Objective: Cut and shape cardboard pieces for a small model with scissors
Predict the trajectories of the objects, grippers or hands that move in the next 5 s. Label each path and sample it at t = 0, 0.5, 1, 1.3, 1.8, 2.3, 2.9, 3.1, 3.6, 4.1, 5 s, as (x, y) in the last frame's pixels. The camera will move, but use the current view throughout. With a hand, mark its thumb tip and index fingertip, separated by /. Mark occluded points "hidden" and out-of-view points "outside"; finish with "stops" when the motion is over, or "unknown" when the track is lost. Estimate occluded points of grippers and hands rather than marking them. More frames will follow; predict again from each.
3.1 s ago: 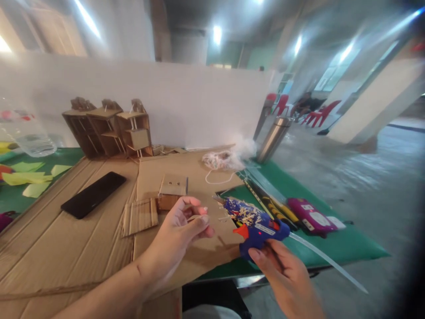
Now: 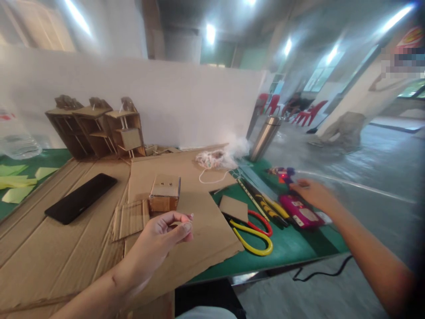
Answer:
short wooden stick: hidden hidden hidden (197, 216) (195, 228) (195, 224) (199, 218) (198, 218) (202, 214) (198, 216) hidden
left hand: (195, 220)/(187, 233) (197, 221)/(187, 232) (196, 223)/(187, 233) (200, 231)/(196, 236) (198, 229)/(195, 235) (196, 228)/(192, 232) (193, 228)/(188, 227) (195, 228)/(192, 226) (194, 225)/(193, 230) (201, 229)/(200, 230) (196, 225)/(187, 224)
right hand: (292, 182)/(296, 183) (232, 228)/(239, 239) unknown

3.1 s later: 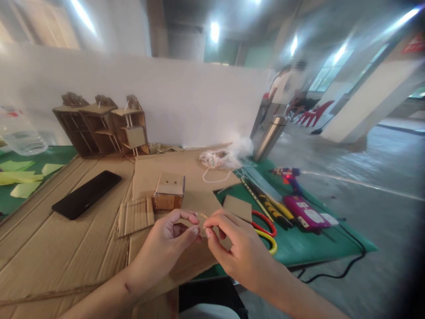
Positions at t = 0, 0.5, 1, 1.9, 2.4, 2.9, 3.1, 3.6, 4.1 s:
left hand: (201, 226)/(197, 224) (200, 223)/(199, 229) (207, 227)/(206, 229) (201, 224)/(192, 222) (201, 223)/(192, 222) (201, 223)/(193, 221) (199, 222)/(193, 219) (198, 222)/(189, 215) (203, 224)/(191, 219)
right hand: (212, 230)/(206, 234) (211, 228)/(207, 229) (210, 230)/(201, 232) (217, 150)/(219, 151) (217, 152)/(219, 152) (217, 150)/(219, 152) (218, 149)/(218, 150) (202, 214)/(194, 209) (209, 206)/(208, 207)

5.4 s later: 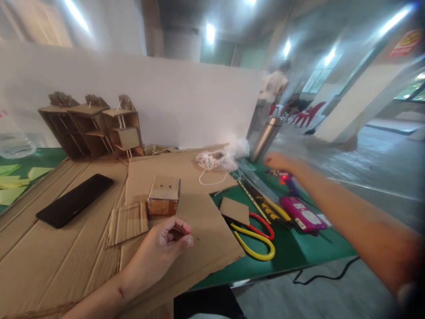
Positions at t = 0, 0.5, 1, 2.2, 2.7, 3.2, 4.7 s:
tiny cardboard piece: (179, 231) (180, 232) (179, 230) (190, 231) (179, 238) hidden hidden
left hand: (195, 236)/(189, 236) (194, 236)/(188, 236) (195, 235)/(189, 236) (194, 233)/(196, 227) (186, 238)/(193, 239) (195, 242)/(201, 246) unknown
right hand: (258, 158)/(260, 159) (257, 162)/(260, 165) (258, 150)/(261, 154) (212, 241)/(212, 250) unknown

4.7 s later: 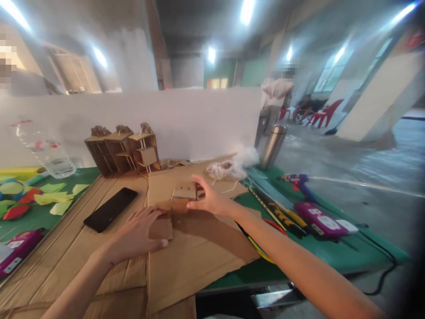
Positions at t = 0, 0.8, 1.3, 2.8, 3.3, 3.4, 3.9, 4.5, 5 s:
small cardboard box with two holes: (184, 196) (201, 185) (198, 183) (193, 180) stops
stack of corrugated cardboard squares: hidden (188, 218) (190, 223) (187, 223) (192, 225) (203, 222) (232, 210) (194, 220) (223, 218)
right hand: (188, 205)/(192, 177) (203, 194)/(209, 170) (203, 195)/(207, 172) (194, 233)/(185, 212) (197, 239)/(189, 215) (206, 236)/(198, 212) (231, 220)/(224, 200) (204, 239)/(196, 201) (226, 231)/(225, 200)

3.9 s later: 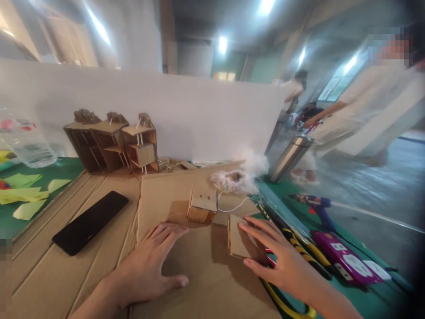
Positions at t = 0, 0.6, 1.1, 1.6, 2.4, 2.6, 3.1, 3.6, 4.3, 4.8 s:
stack of corrugated cardboard squares: (246, 240) (199, 253) (236, 252) (269, 242) (272, 243) stops
small clear plastic bag: hidden hidden hidden hidden hidden hidden (270, 189) hidden hidden (294, 213)
long wooden skewer: hidden hidden hidden hidden (245, 216) (245, 217) (283, 224) (273, 216) (271, 224) (271, 224)
left hand: (180, 280)/(189, 236) (186, 254)/(189, 227) (186, 246)/(190, 230) (183, 241)/(187, 234) (178, 236)/(180, 228) (178, 237)/(180, 229) (177, 236)/(180, 228) (177, 237)/(180, 228) (176, 237)/(180, 229) (186, 248)/(191, 228)
right hand: (246, 255)/(237, 225) (210, 280)/(205, 232) (241, 276)/(241, 230) (275, 240)/(269, 222) (250, 212)/(245, 214) (252, 213)/(249, 217) (276, 199)/(273, 198) (263, 204)/(262, 205) (278, 193)/(277, 196) (301, 228)/(298, 225)

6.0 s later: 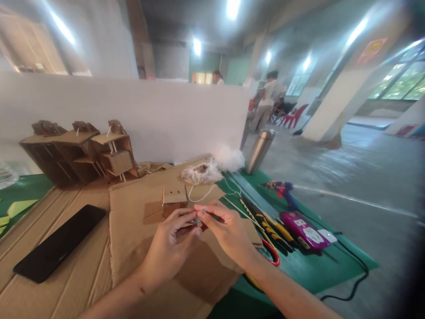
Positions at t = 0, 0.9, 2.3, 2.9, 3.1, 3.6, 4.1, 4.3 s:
crinkled plastic bag of small parts: (200, 173) (200, 173) (196, 175) (197, 174) (197, 174) (197, 175) (215, 147) (222, 143)
left hand: (197, 224)/(204, 219) (189, 228)/(198, 221) (192, 241)/(194, 239) (192, 242)/(196, 241) stops
right hand: (198, 213)/(190, 210) (192, 224)/(195, 233) (197, 170)/(204, 173) (203, 174)/(207, 175) (207, 172)/(207, 173) (209, 176)/(199, 169) (222, 141)/(223, 140) (228, 136)/(231, 136)

